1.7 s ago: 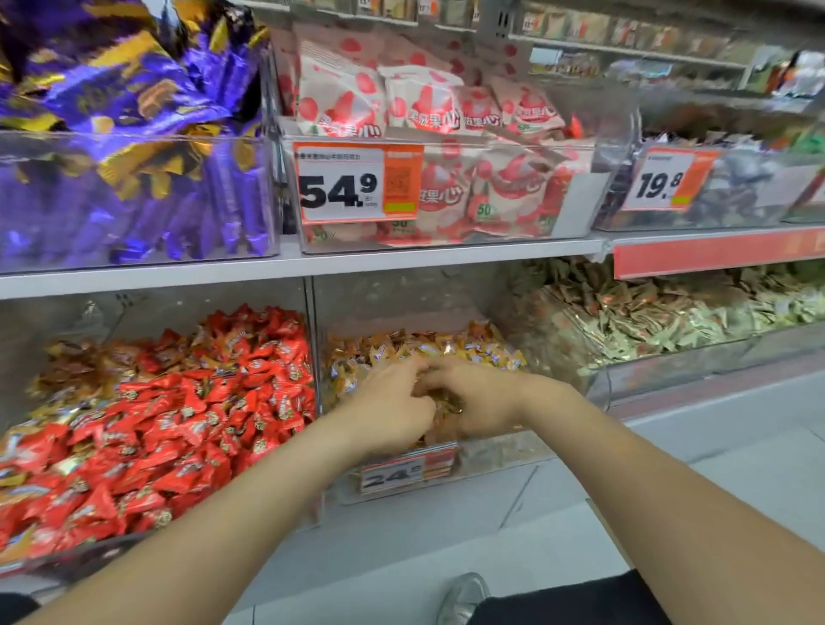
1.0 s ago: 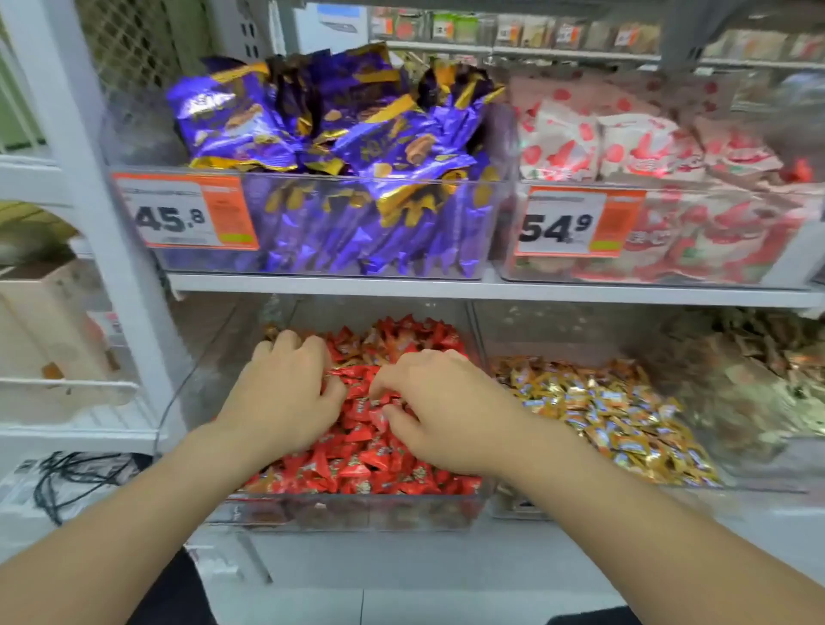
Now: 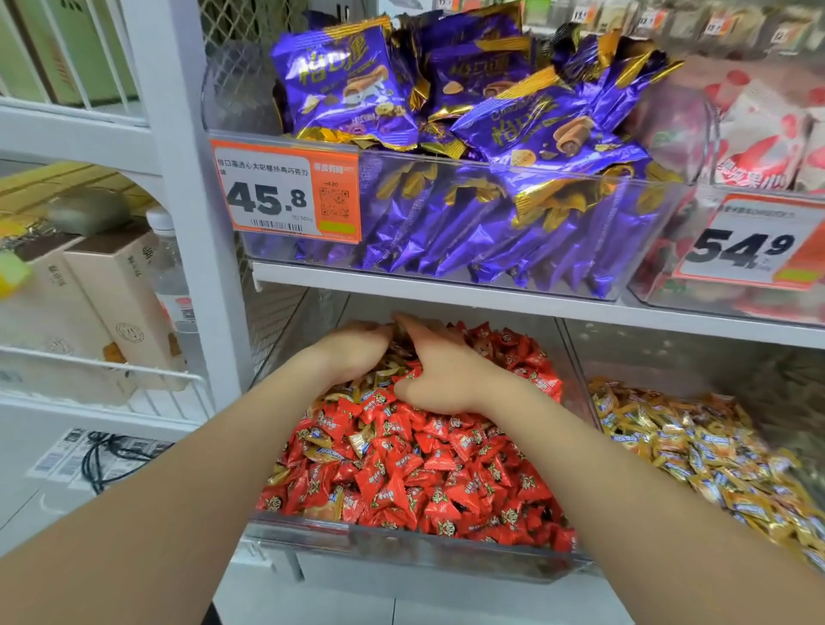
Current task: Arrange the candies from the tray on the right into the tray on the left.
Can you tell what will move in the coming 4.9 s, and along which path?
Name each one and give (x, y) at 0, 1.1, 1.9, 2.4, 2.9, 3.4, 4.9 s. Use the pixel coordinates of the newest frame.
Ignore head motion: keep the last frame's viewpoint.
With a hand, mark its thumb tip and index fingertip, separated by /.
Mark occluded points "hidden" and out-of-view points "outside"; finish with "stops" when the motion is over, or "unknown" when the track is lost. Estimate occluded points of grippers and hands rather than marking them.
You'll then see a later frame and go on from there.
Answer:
handful of gold-wrapped candies: hidden (473, 360) (474, 360) (485, 393) (490, 399) (494, 404) (388, 415)
handful of gold-wrapped candies: hidden (424, 370) (392, 367) (396, 409) (380, 407) (366, 406) (350, 424)
left hand: (389, 325)/(390, 341) (436, 374)/(431, 376) (419, 353)/(422, 378) (427, 417)/(407, 418) (386, 366)/(372, 393) (369, 422)/(375, 395) (375, 446)/(368, 437)
right hand: (398, 387)/(396, 313) (461, 360)/(459, 363) (478, 350)/(473, 338) (449, 356)/(488, 390) (484, 381)/(508, 404) (498, 383)/(503, 398) (389, 434)/(401, 422)

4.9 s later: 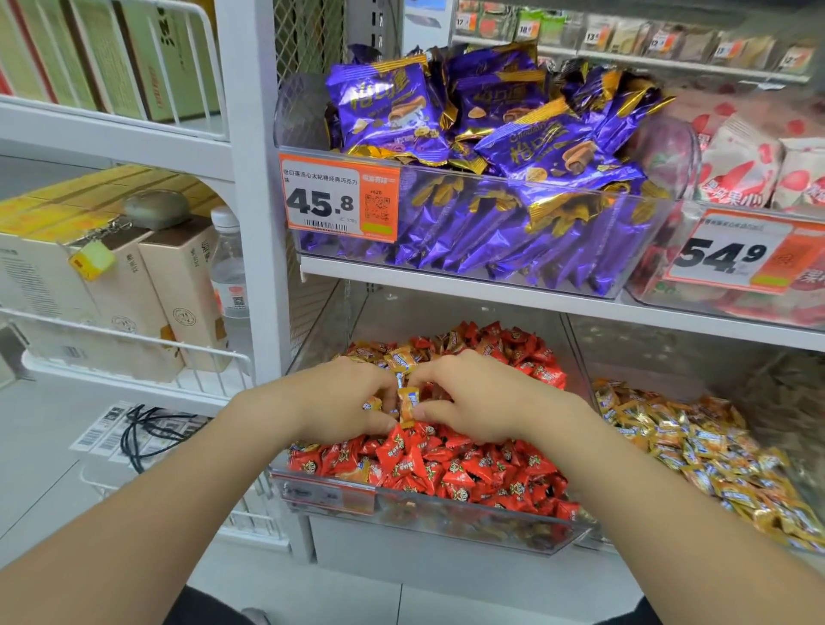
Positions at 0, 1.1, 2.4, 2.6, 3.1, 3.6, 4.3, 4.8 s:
handful of gold-wrapped candies: (410, 397) (524, 401) (736, 437) hidden hidden hidden hidden hidden
handful of gold-wrapped candies: (375, 403) (444, 408) (703, 431) hidden hidden hidden hidden hidden
left hand: (398, 423)/(391, 417) (460, 422)/(447, 409) (738, 454)/(712, 412) (701, 463)/(727, 467) (416, 359)/(430, 357) (449, 364)/(441, 367) (420, 357)/(428, 357) (408, 370)/(432, 374)
right hand: (411, 413)/(421, 404) (515, 376)/(553, 399) (748, 409)/(718, 401) (726, 400)/(701, 392) (520, 398)/(491, 393) (462, 373)/(452, 370) (474, 367)/(471, 352) (503, 352)/(479, 343)

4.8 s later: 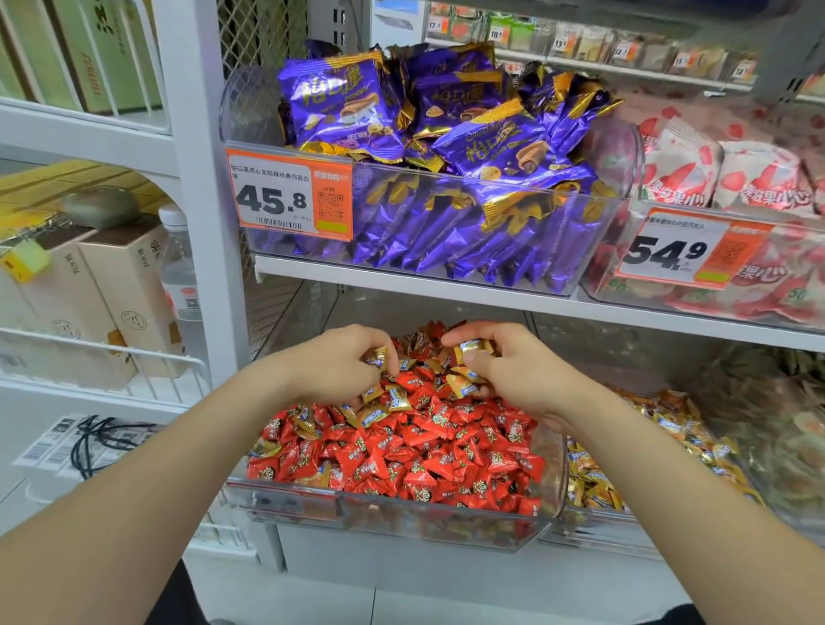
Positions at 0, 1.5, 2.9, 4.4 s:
handful of gold-wrapped candies: (469, 365) (434, 350) hidden (430, 377)
handful of gold-wrapped candies: (376, 358) hidden (353, 386) (373, 351)
left hand: (371, 371)/(395, 374) (366, 351)/(334, 383) (363, 399)/(356, 379) (393, 346)/(390, 359)
right hand: (466, 350)/(443, 342) (409, 343)/(394, 360) (413, 371)/(450, 395) (426, 344)/(406, 340)

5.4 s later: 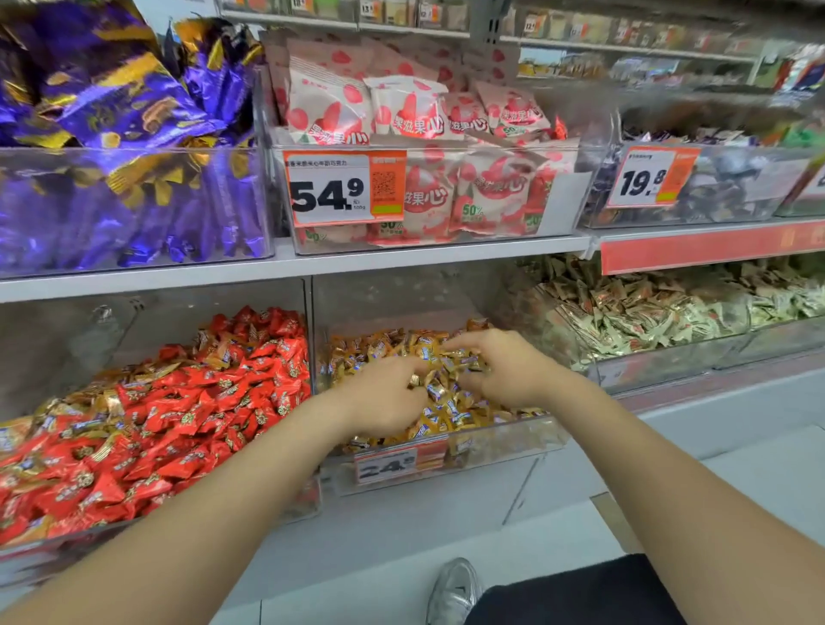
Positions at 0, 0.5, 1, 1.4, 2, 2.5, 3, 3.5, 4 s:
handful of gold-wrapped candies: hidden hidden hidden hidden (109, 384) (120, 380) (164, 359) (192, 377) (167, 380)
left hand: (424, 387)/(431, 367) (208, 416)/(191, 400) (113, 487)/(50, 419) (149, 482)/(121, 409) (99, 447)/(83, 415) (131, 456)/(107, 407) (165, 450)/(166, 354) (184, 439)/(180, 341) (169, 408)/(173, 368)
right hand: (457, 380)/(444, 349) (215, 388)/(190, 393) (145, 482)/(103, 427) (190, 434)/(156, 411) (94, 424)/(94, 357) (122, 446)/(127, 369) (173, 410)/(156, 342) (226, 390)/(190, 338) (169, 392)/(167, 373)

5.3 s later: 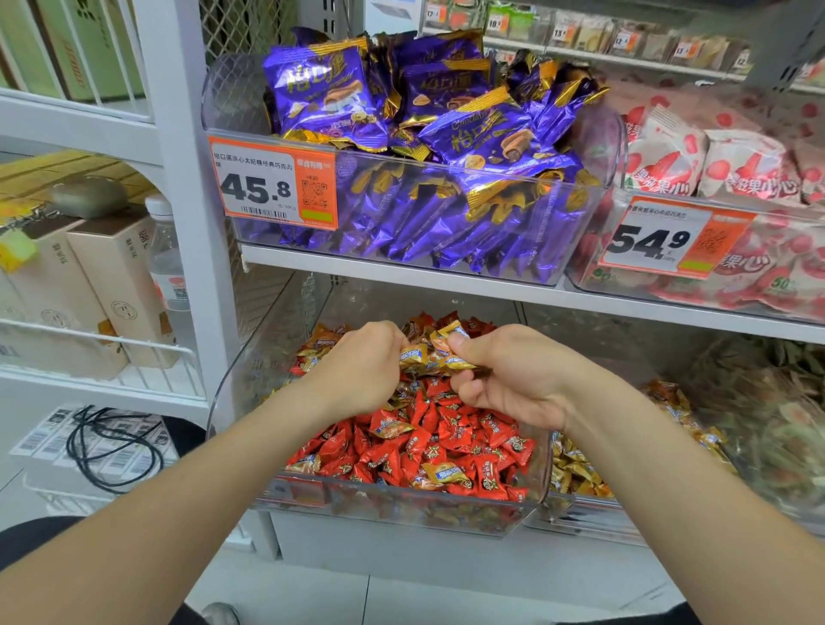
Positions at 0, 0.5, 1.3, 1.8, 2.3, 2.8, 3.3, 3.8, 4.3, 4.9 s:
handful of gold-wrapped candies: (436, 353) (498, 379) (482, 407) (484, 389) (485, 372) (489, 342) (439, 356) (436, 353) (436, 341) (462, 356)
left hand: (390, 340)/(402, 355) (412, 327)/(400, 354) (406, 436)/(396, 427) (408, 360)/(365, 378) (406, 370)/(393, 365) (378, 348)/(395, 322) (403, 377)/(404, 357) (379, 336)/(391, 347) (382, 325)/(364, 342) (379, 364)/(387, 349)
right hand: (444, 345)/(446, 356) (474, 354)/(483, 359) (432, 432)/(452, 450) (446, 489)/(397, 473) (486, 352)/(515, 382) (482, 344)/(462, 335) (456, 351)/(428, 330) (438, 355)/(430, 356) (430, 340)/(433, 352) (442, 335)/(433, 347)

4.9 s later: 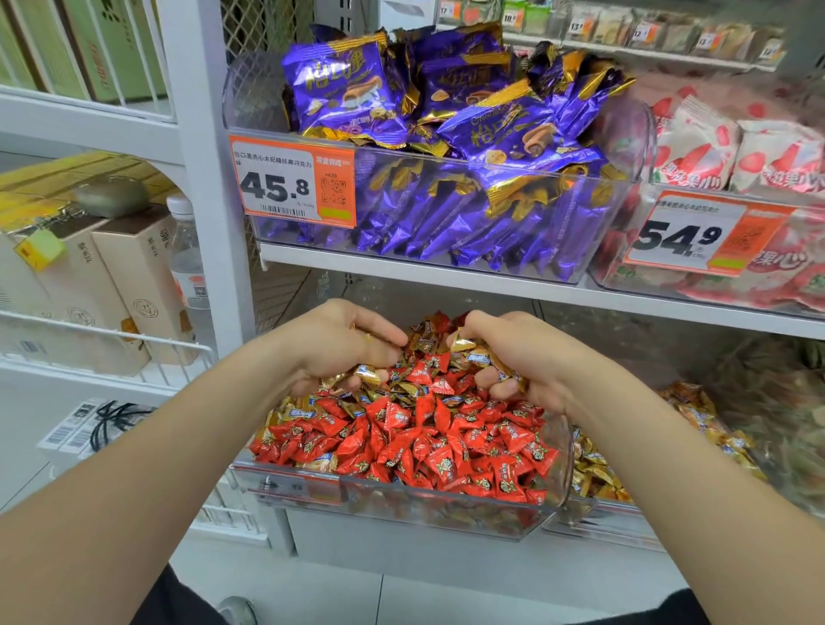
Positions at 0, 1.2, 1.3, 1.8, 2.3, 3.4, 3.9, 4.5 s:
handful of gold-wrapped candies: (480, 356) (697, 435) hidden hidden hidden hidden hidden hidden
handful of gold-wrapped candies: hidden hidden hidden hidden hidden hidden (404, 382) (425, 343)
left hand: (395, 363)/(404, 348) (691, 466)/(694, 426) (681, 462)/(693, 458) (397, 351)/(411, 348) (401, 383)/(410, 363) (386, 405)/(403, 373) (387, 396)/(382, 387) (359, 351)/(372, 368)
right hand: (460, 334)/(449, 346) (728, 421)/(695, 411) (709, 410)/(677, 400) (502, 365)/(467, 348) (450, 368)/(422, 351) (452, 352)/(403, 354) (385, 401)/(396, 390) (417, 335)/(430, 343)

